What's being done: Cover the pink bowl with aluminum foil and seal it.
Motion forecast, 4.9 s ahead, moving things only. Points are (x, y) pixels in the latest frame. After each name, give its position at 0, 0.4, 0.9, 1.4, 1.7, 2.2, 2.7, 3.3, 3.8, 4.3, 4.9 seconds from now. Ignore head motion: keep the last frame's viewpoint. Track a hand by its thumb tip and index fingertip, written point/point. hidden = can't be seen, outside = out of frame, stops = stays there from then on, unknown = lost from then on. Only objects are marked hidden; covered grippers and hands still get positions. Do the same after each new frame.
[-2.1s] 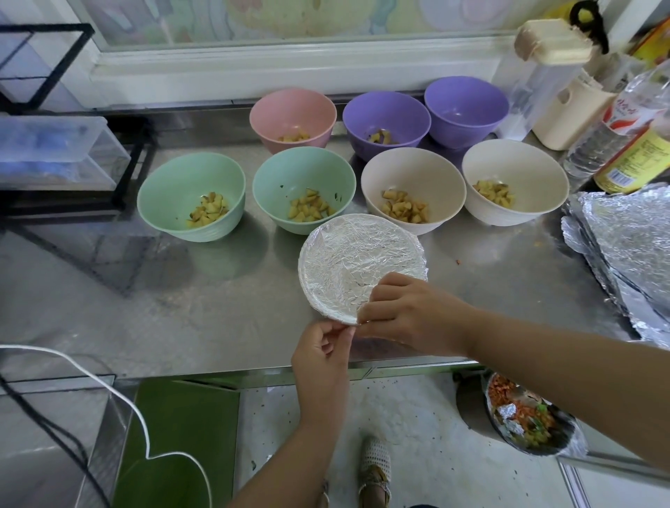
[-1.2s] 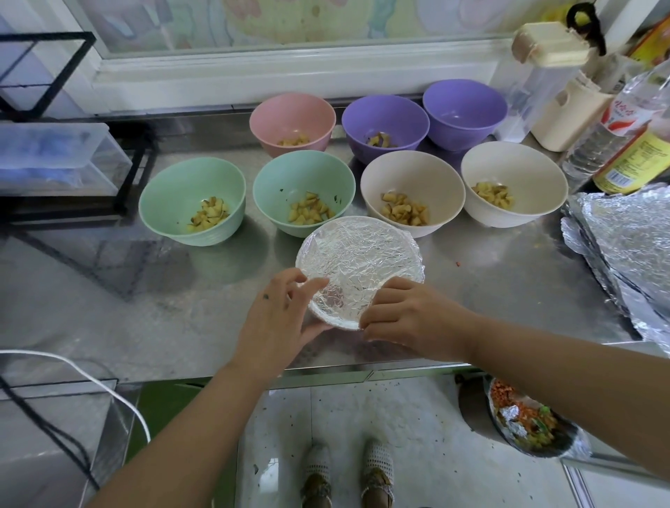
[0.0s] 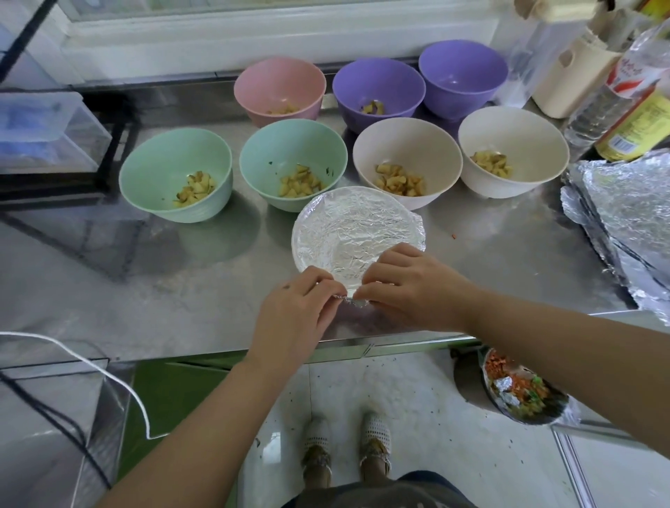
left hand: (337, 297)/(337, 296) (338, 295)/(338, 295) (339, 293)/(337, 294) (338, 291)/(338, 293) (339, 292)/(339, 294) (340, 293)/(339, 294) (325, 293)/(328, 291) (348, 295)/(340, 297) (343, 296)/(343, 294) (320, 295)/(323, 284) (329, 298)/(327, 291)
right hand: (367, 300)/(359, 295) (364, 301)/(365, 303) (362, 290)/(365, 298) (353, 287)/(364, 291) (343, 286)/(367, 288) (342, 282)/(368, 286) (362, 309)/(359, 284) (354, 286)/(367, 292) (346, 288)/(362, 295) (365, 305)/(358, 292) (352, 299)/(358, 292)

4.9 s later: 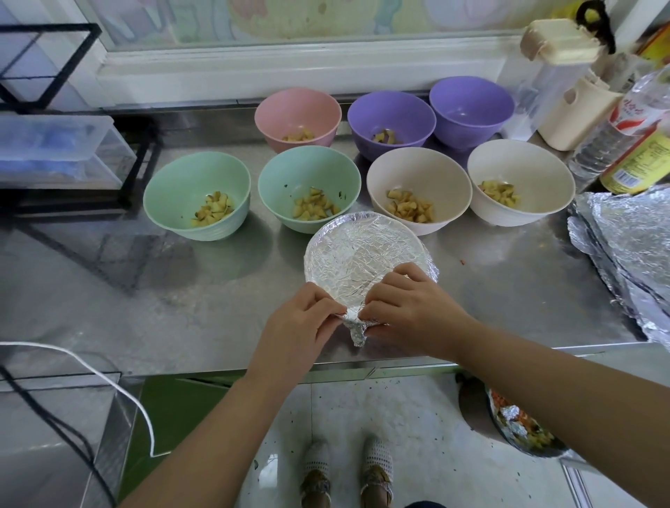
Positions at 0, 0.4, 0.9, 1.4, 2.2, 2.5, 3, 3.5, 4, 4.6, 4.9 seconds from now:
left hand: (340, 320)/(339, 314) (343, 322)/(340, 315) (345, 322)/(342, 315) (353, 329)/(342, 315) (349, 320)/(345, 319) (351, 320)/(344, 318) (346, 336)/(340, 308) (350, 325)/(342, 314) (339, 326)/(336, 310) (350, 331)/(347, 317) (348, 324)/(349, 319)
right hand: (362, 322)/(368, 315) (365, 318)/(374, 314) (357, 319)/(371, 314) (360, 321)/(366, 319) (356, 313)/(364, 321) (357, 316)/(367, 317) (376, 324)/(373, 314) (366, 313)/(374, 320) (360, 319)/(368, 323) (376, 331)/(371, 324) (368, 329)/(369, 327)

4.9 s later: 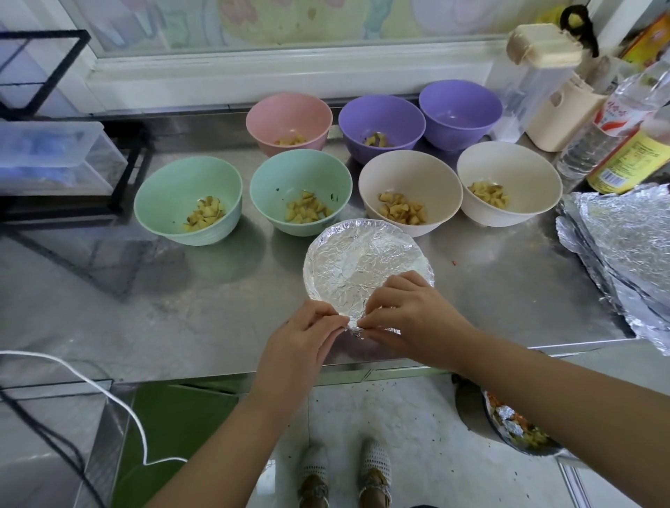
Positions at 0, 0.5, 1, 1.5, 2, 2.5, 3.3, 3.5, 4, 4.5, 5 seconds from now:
left hand: (340, 326)/(342, 321) (343, 322)/(340, 321) (341, 323)/(341, 319) (342, 311)/(338, 318) (349, 326)/(347, 323) (349, 323)/(345, 323) (335, 316)/(333, 317) (330, 323)/(328, 312) (339, 318)/(334, 319) (341, 323)/(332, 320) (346, 328)/(334, 320)
right hand: (361, 331)/(362, 329) (357, 315)/(369, 326) (354, 315)/(372, 322) (353, 318)/(362, 323) (371, 329)/(365, 323) (362, 315)/(371, 318) (351, 322)/(362, 319) (363, 322)/(358, 313) (367, 332)/(357, 319) (353, 315)/(365, 320) (354, 316)/(365, 322)

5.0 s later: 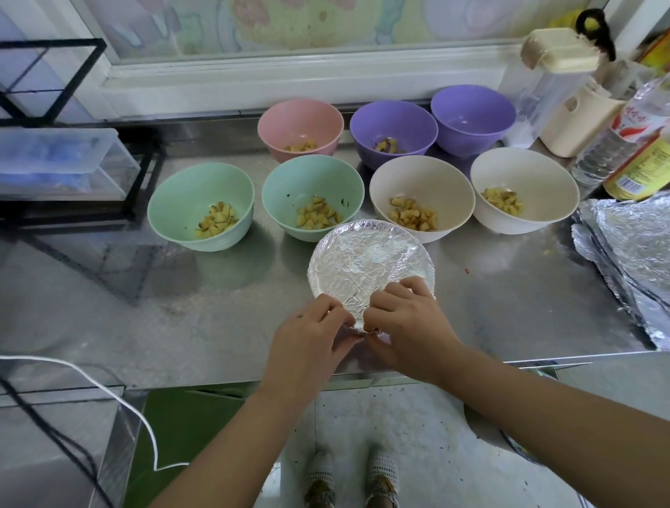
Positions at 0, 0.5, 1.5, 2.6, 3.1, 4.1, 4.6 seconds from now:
pink bowl covered with aluminum foil: (371, 274) (377, 273) (376, 273) (375, 271) (380, 276) (384, 277) (386, 276)
left hand: (358, 336)/(347, 328) (344, 324)/(339, 321) (348, 321)/(345, 322) (350, 330)/(346, 320) (345, 334)/(340, 315) (339, 318)/(346, 315) (344, 318)/(348, 319)
right hand: (367, 325)/(378, 331) (359, 334)/(363, 332) (387, 336)/(366, 325) (361, 318)/(377, 326) (356, 323)/(374, 333) (365, 331)/(371, 339) (369, 322)/(382, 333)

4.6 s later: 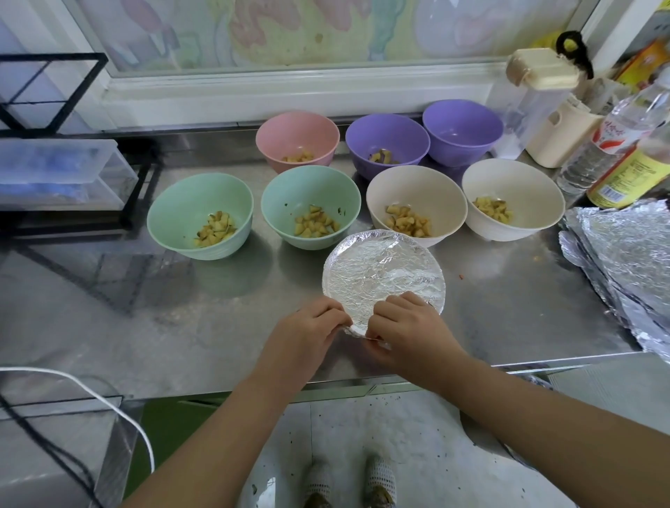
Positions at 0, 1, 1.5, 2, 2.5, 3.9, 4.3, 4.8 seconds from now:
left hand: (343, 324)/(347, 325) (359, 342)/(354, 335) (351, 334)/(351, 337) (352, 333)/(360, 331) (374, 346)/(378, 331) (351, 348)/(352, 341) (354, 342)/(351, 340) (365, 367)/(359, 337)
right hand: (367, 327)/(380, 339) (367, 335)/(376, 342) (371, 333)/(378, 339) (366, 326)/(378, 332) (398, 346)/(395, 343) (381, 359)/(377, 353) (375, 343)/(388, 349) (388, 353)/(385, 339)

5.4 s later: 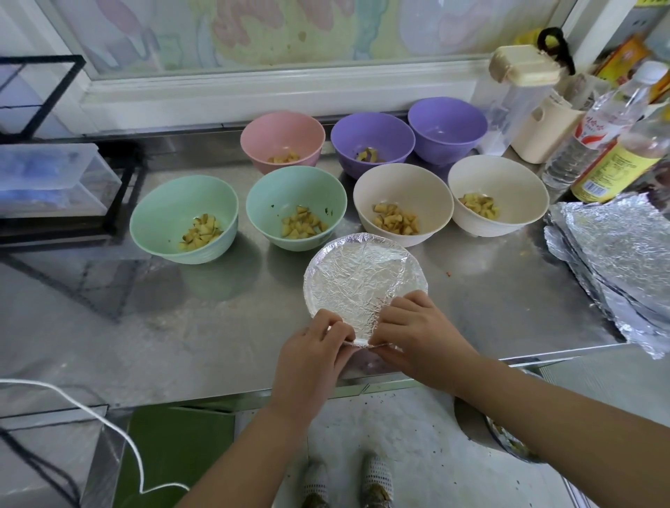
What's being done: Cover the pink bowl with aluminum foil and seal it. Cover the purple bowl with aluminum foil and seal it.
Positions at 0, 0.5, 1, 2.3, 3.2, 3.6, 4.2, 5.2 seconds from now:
pink bowl covered with aluminum foil: (365, 289) (365, 289) (365, 288) (364, 288) (308, 156) (179, 89) (180, 142) (179, 141)
left hand: (355, 345)/(345, 340) (348, 340)/(342, 340) (346, 344)/(341, 340) (310, 319)/(296, 298) (243, 178)/(240, 151) (133, 94)/(135, 92) (146, 143)/(136, 146) (247, 138)/(252, 134)
right hand: (373, 341)/(380, 348) (384, 337)/(390, 339) (374, 344)/(380, 341) (422, 267)/(433, 250) (376, 141)/(361, 132) (226, 78)/(223, 84) (211, 132)/(219, 144) (307, 140)/(308, 142)

